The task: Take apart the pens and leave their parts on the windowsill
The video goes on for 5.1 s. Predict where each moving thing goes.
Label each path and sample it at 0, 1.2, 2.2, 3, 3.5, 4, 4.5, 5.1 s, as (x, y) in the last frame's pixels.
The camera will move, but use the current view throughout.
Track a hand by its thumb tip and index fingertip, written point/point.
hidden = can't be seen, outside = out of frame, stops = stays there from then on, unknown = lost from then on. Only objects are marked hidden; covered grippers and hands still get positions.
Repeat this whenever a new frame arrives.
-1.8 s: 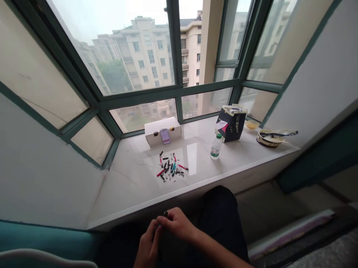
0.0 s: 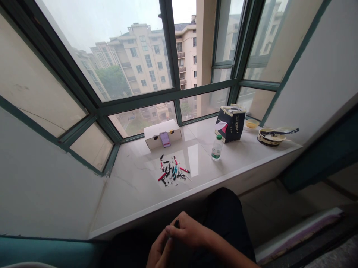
black rubber pen grip: (177, 223) (181, 220) (182, 219) (184, 218) (185, 222) (184, 225) stops
left hand: (172, 239)/(177, 229) (171, 233)/(177, 238) (176, 234)/(175, 241) (174, 227)/(169, 248) (174, 229)/(167, 253) (173, 233)/(167, 255) (172, 233)/(166, 255) (172, 235)/(166, 261)
right hand: (167, 230)/(180, 237) (171, 224)/(177, 235) (172, 223)/(182, 233) (175, 224)/(186, 230) (178, 230)/(187, 234) (181, 236)/(181, 231) stops

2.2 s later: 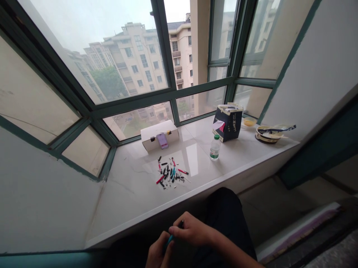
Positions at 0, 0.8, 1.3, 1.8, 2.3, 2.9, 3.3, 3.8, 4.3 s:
blue pen barrel: (170, 238) (174, 237) (174, 242) (176, 241) (175, 243) (174, 245) (172, 240) (169, 242) (162, 248)
black rubber pen grip: (181, 225) (183, 223) (184, 229) (183, 232) (183, 232) (182, 233) (177, 230) (174, 234) (173, 224)
left hand: (174, 242)/(174, 248) (173, 234)/(167, 256) (172, 237)/(165, 262) (171, 241)/(166, 264) (171, 241)/(165, 264) (170, 243)/outside (173, 243)/(178, 232) (172, 241)/(173, 246) (168, 241)/(169, 247)
right hand: (170, 231)/(181, 240) (173, 231)/(185, 237) (176, 238)/(186, 241) (179, 244)/(180, 238) (179, 243)/(177, 239) (179, 241)/(178, 237) (179, 235)/(177, 225) (177, 231)/(176, 223) (178, 219)/(177, 214)

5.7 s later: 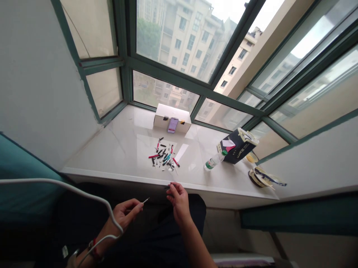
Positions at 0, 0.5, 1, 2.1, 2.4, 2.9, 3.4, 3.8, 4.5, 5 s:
blue pen barrel: (133, 208) (137, 203) (138, 202) (142, 208) (141, 204) (137, 203) (144, 208) (139, 213) (141, 211) (143, 204)
black rubber pen grip: (168, 188) (171, 163) (171, 158) hidden hidden hidden hidden hidden hidden hidden
thin pen ink refill: (145, 202) (145, 196) (147, 196) (150, 202) (149, 196) (145, 193) (153, 200) (170, 165) hidden hidden
left hand: (144, 203)/(141, 213) (144, 197)/(142, 208) (147, 197)/(144, 208) (150, 203)/(147, 213) (149, 199)/(148, 207) (144, 197)/(145, 203) (152, 203)/(154, 209) (145, 206)/(147, 212) (146, 202)/(145, 202) (143, 201)/(140, 200)
right hand: (171, 185)/(171, 184) (169, 162)/(170, 162) (171, 156)/(171, 156) (155, 198)/(154, 199) (167, 176)/(167, 177) (166, 167)/(166, 167) (153, 203)/(151, 204) (170, 164)/(170, 166) (162, 191)/(159, 194) (155, 202)/(151, 221)

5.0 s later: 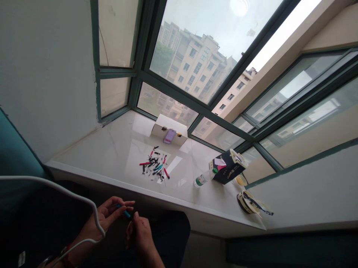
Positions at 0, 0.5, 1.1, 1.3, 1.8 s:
left hand: (126, 207)/(122, 207) (128, 213)/(123, 212) (126, 209)/(115, 219) (126, 209)/(118, 227) (125, 206)/(111, 227)
right hand: (138, 211)/(129, 233) (142, 211)/(135, 227) stops

